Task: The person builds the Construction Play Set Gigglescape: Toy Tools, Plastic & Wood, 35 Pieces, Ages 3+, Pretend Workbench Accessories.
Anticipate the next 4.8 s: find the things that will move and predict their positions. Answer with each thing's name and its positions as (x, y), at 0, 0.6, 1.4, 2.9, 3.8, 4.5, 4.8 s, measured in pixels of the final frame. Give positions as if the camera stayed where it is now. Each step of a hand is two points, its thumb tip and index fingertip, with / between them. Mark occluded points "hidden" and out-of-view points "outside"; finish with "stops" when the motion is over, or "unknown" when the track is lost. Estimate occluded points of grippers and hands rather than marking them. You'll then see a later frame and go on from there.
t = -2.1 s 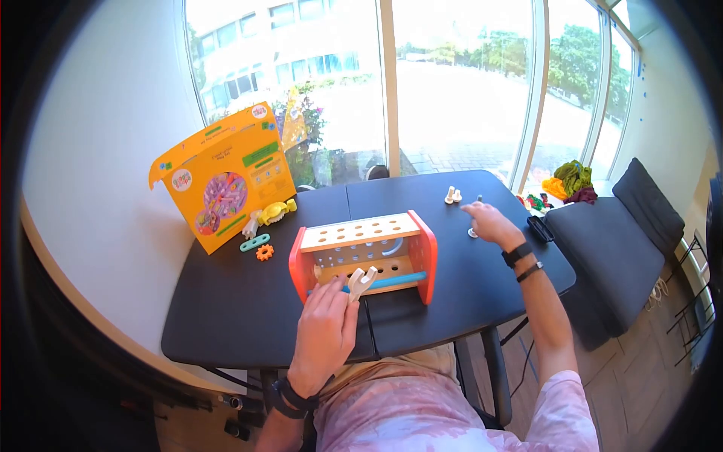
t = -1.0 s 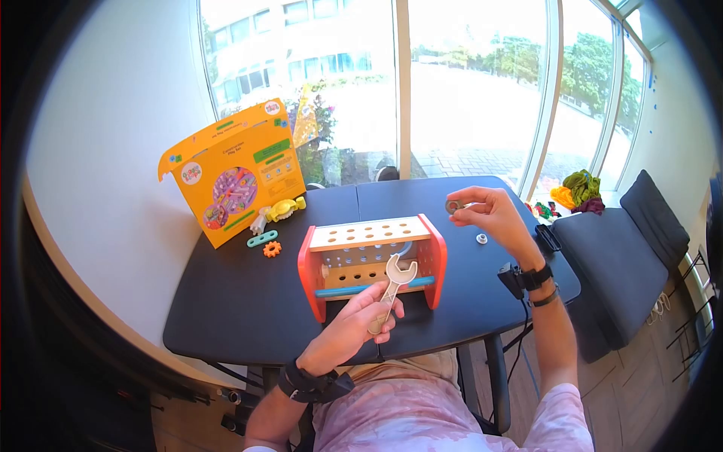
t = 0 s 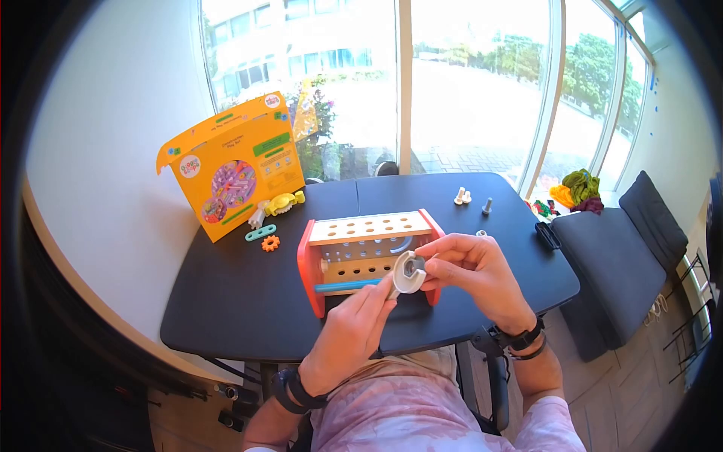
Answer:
light grey toy wrench: (399, 286) (401, 303) (395, 270) (392, 261) (390, 258) stops
grey toy nut: (412, 267) (399, 265) (391, 247) hidden hidden hidden hidden
grey toy bolt: (488, 207) (488, 207) hidden (381, 214) stops
left hand: (394, 307)/(394, 275) (395, 306)/(415, 290) (394, 277)/(408, 267) (388, 264)/(399, 253) (385, 259)/(397, 251) (383, 255)/(396, 244) (384, 255)/(395, 244)
right hand: (430, 265)/(418, 255) (473, 187)/(472, 182) (496, 213)/(493, 214) (384, 206)/(383, 202) (385, 217)/(383, 212) (378, 214)/(394, 210) (373, 209)/(395, 208)

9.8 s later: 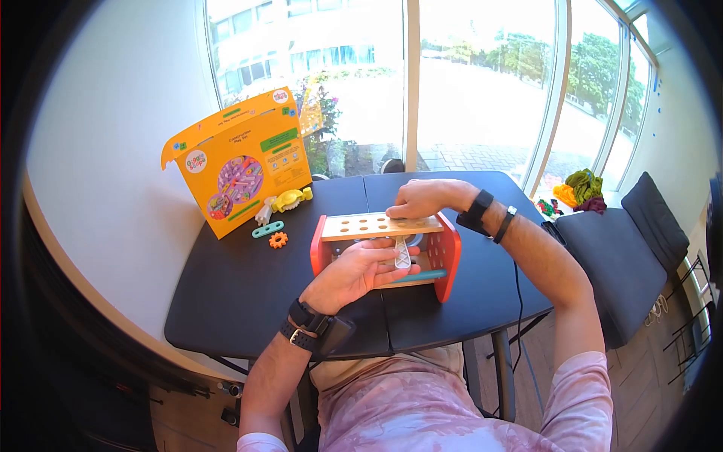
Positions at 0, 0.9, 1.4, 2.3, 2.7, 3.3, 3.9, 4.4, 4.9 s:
light grey toy wrench: (401, 253) (411, 270) (440, 272) (503, 224) (508, 231) stops
grey toy bolt: (398, 219) (399, 216) (399, 216) (399, 216) (399, 214) (405, 253) stops
white toy peg: hidden hidden (471, 195) (471, 195) (471, 195) (471, 195) hidden hidden (452, 224)
left hand: (396, 249)/(408, 239) (408, 279)/(419, 263) (426, 292)/(441, 273) (315, 223)/(317, 233) (312, 236)/(321, 236) (331, 282)/(321, 260) (321, 288)/(305, 250) (279, 252)/(264, 229) (283, 248)/(281, 242)
right hand: (386, 213)/(409, 218) (395, 208)/(423, 211) (446, 288)/(426, 279) (498, 225)/(507, 223) (445, 221)/(433, 240) (439, 263)/(439, 236) (473, 213)/(459, 201) (469, 193)/(467, 195) (455, 221)/(455, 220)

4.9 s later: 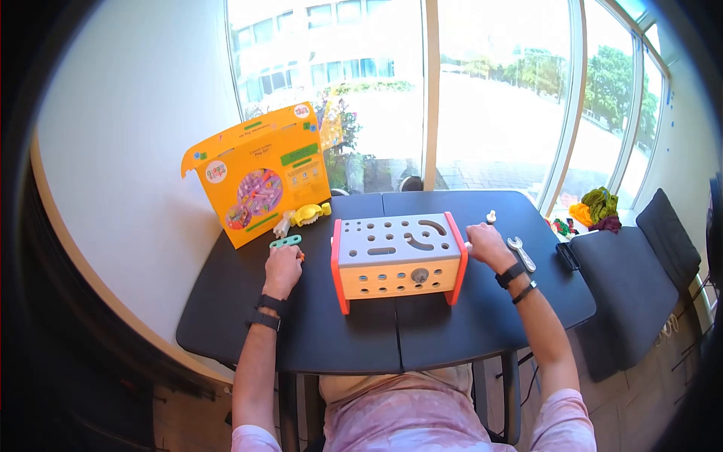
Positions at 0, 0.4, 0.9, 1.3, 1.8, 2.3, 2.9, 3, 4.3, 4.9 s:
white toy peg: (468, 245) (486, 241) (464, 273) (408, 296) (389, 291) (386, 290) stops
orange toy gear: (299, 257) (294, 274) (362, 278) (382, 280) stops
left hand: (300, 262)/(298, 256) (300, 271)/(293, 263) (348, 281)/(352, 270) (368, 284)/(370, 273) (369, 283)/(368, 270) (356, 269)/(358, 249) (357, 276)/(362, 250) (357, 276)/(362, 251) (362, 283)/(363, 253) (359, 287)/(363, 252)
right hand: (471, 242)/(471, 242) (487, 246)/(489, 240) (464, 282)/(457, 263) (417, 308)/(411, 291) (391, 302)/(391, 290) (389, 299)/(394, 275) (380, 296)/(391, 292) (380, 294)/(393, 295) (383, 289)/(402, 249) (395, 304)/(416, 298)

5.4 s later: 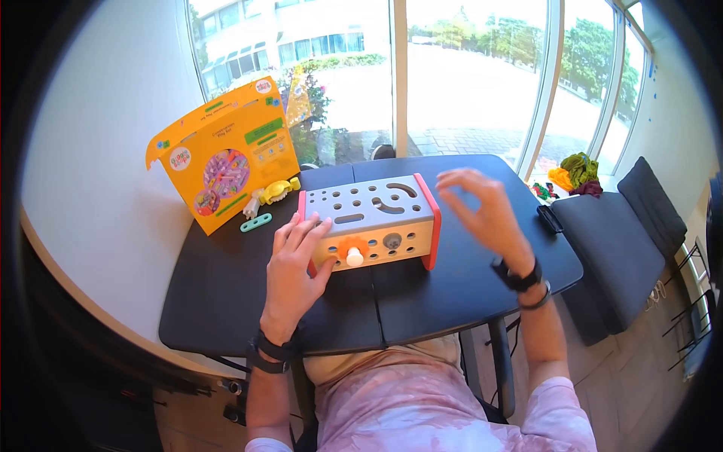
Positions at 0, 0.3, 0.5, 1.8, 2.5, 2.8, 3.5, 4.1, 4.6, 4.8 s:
white toy peg: (466, 179) (466, 179) (459, 181) (414, 198) stops
right hand: (446, 195)/(444, 186) (466, 175)/(455, 163) (468, 184)/(459, 178) (417, 206)/(417, 192) (419, 204)/(418, 193) (423, 205)/(421, 196) (415, 197)/(425, 195) (414, 200)/(425, 194) (412, 204)/(423, 196) (407, 205)/(427, 198)

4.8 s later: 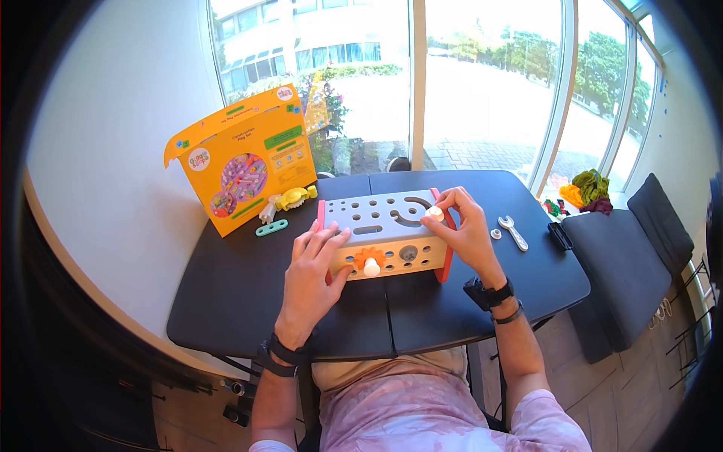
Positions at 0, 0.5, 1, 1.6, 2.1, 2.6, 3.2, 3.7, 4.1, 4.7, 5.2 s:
yellow toy saw: (290, 199) (290, 199) (290, 199) (290, 199) (296, 200) (307, 158) (328, 184) stops
teal three-hole strip: (271, 228) (271, 228) (271, 228) (271, 228) (271, 228) (271, 228) (271, 228) (271, 228) (273, 233) (302, 219) (330, 247)
left hand: (347, 270)/(348, 232) (347, 271)/(348, 232) (349, 273)/(347, 232) (278, 209)/(269, 200) (274, 211)/(270, 209) (323, 187)/(322, 176) (332, 208)/(334, 188) (301, 207)/(303, 186) (266, 246)/(261, 235) (292, 235)/(305, 214) (318, 236)/(333, 220)
right hand: (424, 219)/(443, 213) (430, 218)/(441, 210) (431, 222)/(444, 200) (434, 238)/(440, 204) stops

